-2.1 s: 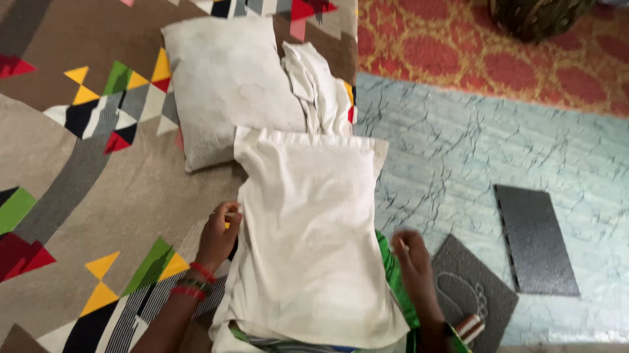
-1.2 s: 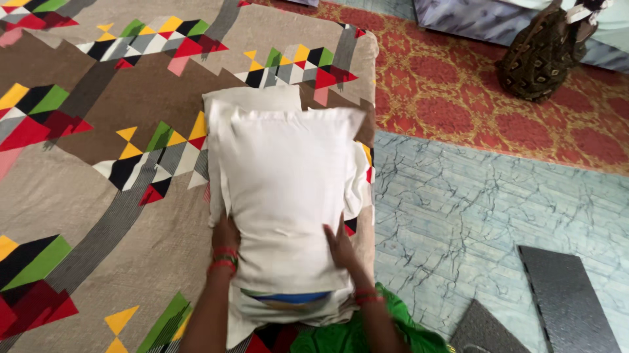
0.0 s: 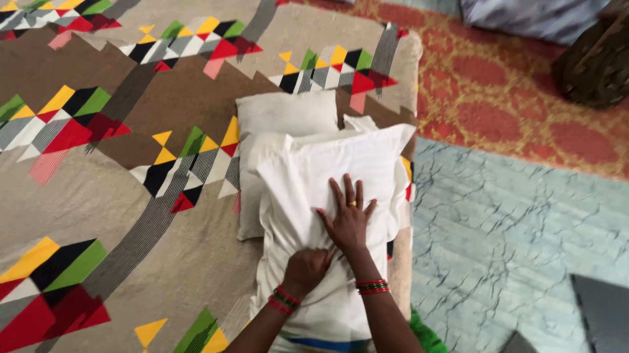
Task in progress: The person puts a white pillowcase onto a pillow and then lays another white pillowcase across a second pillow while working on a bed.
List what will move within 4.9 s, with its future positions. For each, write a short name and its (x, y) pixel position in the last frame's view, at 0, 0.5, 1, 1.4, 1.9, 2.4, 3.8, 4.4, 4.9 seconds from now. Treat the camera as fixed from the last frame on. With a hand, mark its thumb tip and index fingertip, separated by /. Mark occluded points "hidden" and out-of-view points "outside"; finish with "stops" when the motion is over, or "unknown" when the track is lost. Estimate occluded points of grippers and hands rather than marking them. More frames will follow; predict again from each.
pillow in white pillowcase: (324, 240) (325, 231) (344, 229) (332, 230) (333, 228) (334, 225) (329, 233) (327, 233) (329, 226)
left hand: (330, 253)/(321, 259) (262, 179)/(269, 177) (322, 181)/(322, 181) (290, 205)/(295, 203) (287, 211)/(285, 208) (299, 192)/(292, 194) (293, 220)/(286, 220) (355, 216)/(355, 193) (325, 199)/(318, 173)
right hand: (318, 207)/(334, 179) (339, 197)/(357, 175) (386, 203)/(398, 190) (374, 208)/(390, 194) (367, 218)/(378, 197) (360, 225)/(369, 199) (389, 178)/(383, 183) (383, 223)/(372, 229) (379, 246)/(375, 245)

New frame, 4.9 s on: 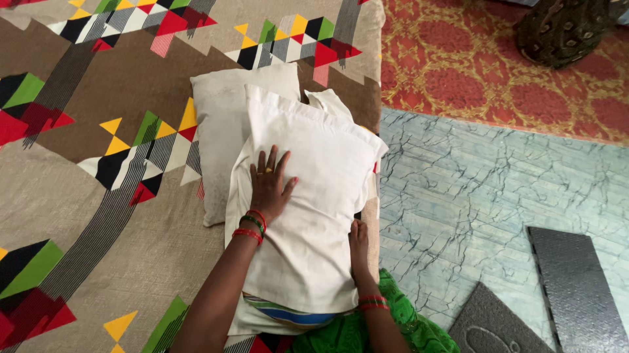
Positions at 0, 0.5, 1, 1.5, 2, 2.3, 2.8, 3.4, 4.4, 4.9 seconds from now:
pillow in white pillowcase: (303, 208) (300, 201) (305, 206) (291, 215) (294, 209) (293, 209) (295, 205) (294, 204) (289, 206) (286, 201)
left hand: (296, 181)/(287, 155) (336, 282)/(326, 277) (252, 236)/(245, 228) (227, 267)/(226, 271) (266, 272)/(257, 267) (273, 298)/(265, 286) (273, 300)/(271, 299) (329, 300)/(321, 297) (266, 337)/(261, 322) (277, 324)/(280, 314)
right hand: (355, 225)/(351, 224) (358, 240)/(351, 233) (355, 245)/(355, 232) (346, 247)/(350, 236) (352, 244)/(348, 237) (357, 244)/(351, 236) (351, 243)/(353, 234) (357, 242)/(350, 239) (304, 322)/(313, 312) (308, 329)/(309, 315)

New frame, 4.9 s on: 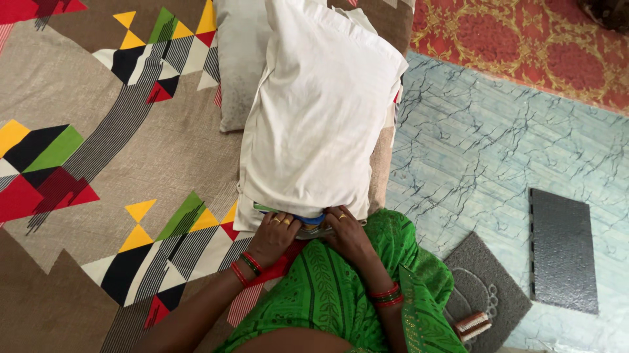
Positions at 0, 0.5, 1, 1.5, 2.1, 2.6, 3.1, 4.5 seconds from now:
pillow in white pillowcase: (316, 116) (317, 113) (319, 123) (323, 125) (321, 120) (328, 130) stops
left hand: (292, 231)/(296, 223) (306, 222)/(299, 224) (306, 191)/(292, 185) (301, 129)/(293, 128) (291, 119)/(281, 124) (287, 125)/(275, 135) (316, 170)/(311, 144) (325, 151)/(322, 144)
right hand: (322, 237)/(325, 225) (320, 226)/(322, 216) (327, 193)/(342, 192) (343, 164)/(356, 157) (341, 220)/(369, 196) (401, 214)/(415, 191) (385, 190)/(386, 181) (368, 184)/(370, 181)

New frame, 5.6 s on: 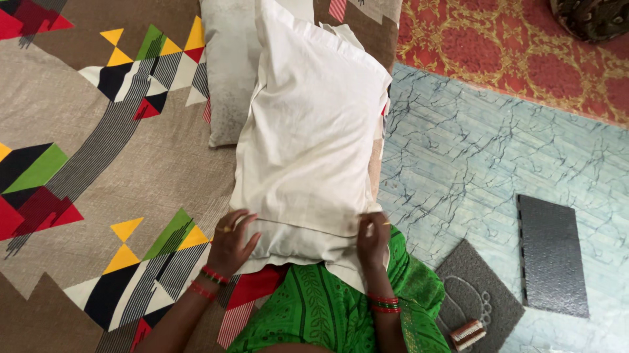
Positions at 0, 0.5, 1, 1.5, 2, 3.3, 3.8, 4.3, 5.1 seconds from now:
left hand: (258, 235)/(252, 215) (280, 225)/(275, 218) (284, 242)/(282, 229) (254, 220)/(250, 220) (243, 134)/(233, 127) (228, 178)/(240, 182) (233, 212)/(229, 216) (271, 219)/(266, 201) (254, 84)/(250, 86)
right hand: (361, 215)/(362, 216) (378, 219)/(384, 210) (336, 238)/(342, 227) (343, 232)/(346, 231) (292, 213)/(295, 184) (282, 221)/(284, 190) (287, 221)/(290, 189) (289, 219)/(290, 191) (276, 174)/(284, 143)

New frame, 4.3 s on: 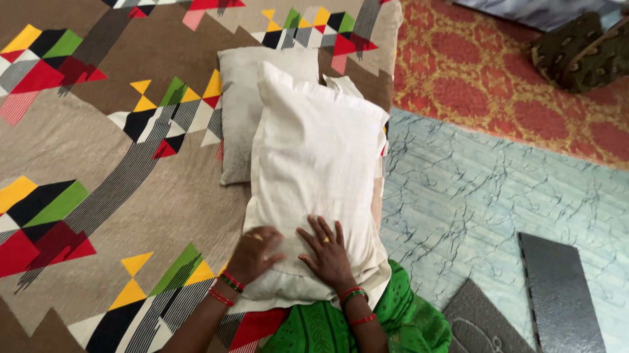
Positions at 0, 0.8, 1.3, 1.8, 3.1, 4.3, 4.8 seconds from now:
pillow in white pillowcase: (316, 194) (319, 194) (313, 187) (318, 181) (314, 178) (299, 171) (311, 165)
left hand: (282, 256)/(277, 238) (265, 131)/(260, 132) (250, 141)/(241, 141) (331, 148)/(331, 120) (288, 121)/(284, 101) (355, 103)/(344, 104) (364, 105)/(361, 87)
right hand: (299, 256)/(299, 228) (287, 212)/(294, 183) (294, 211)/(297, 187) (302, 204)/(300, 186) (295, 188)/(315, 161) (300, 229)/(300, 211) (289, 222)/(295, 195)

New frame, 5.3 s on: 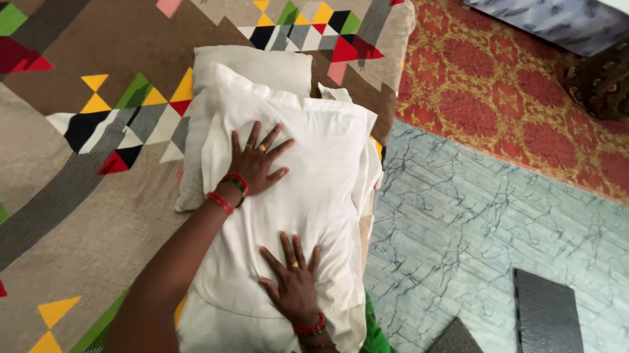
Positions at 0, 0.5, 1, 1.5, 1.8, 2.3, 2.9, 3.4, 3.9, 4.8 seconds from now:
pillow in white pillowcase: (285, 214) (293, 213) (292, 221) (290, 221) (286, 223) (283, 229) stops
left hand: (288, 174)/(294, 145) (267, 135)/(254, 108) (276, 228)/(268, 194) (261, 224)/(245, 195) (213, 224)/(207, 214) (202, 279)/(201, 284) (225, 311)/(220, 303) (221, 292)/(218, 288) (225, 298)/(219, 296) (270, 219)/(254, 190)
right hand: (259, 278)/(264, 248) (255, 282)/(260, 251) (254, 294)/(257, 261) (253, 294)/(254, 265) (260, 297)/(261, 269) (261, 307)/(265, 276) (262, 314)/(268, 302) (267, 312)/(269, 304) (267, 308)/(270, 308) (281, 216)/(288, 191)

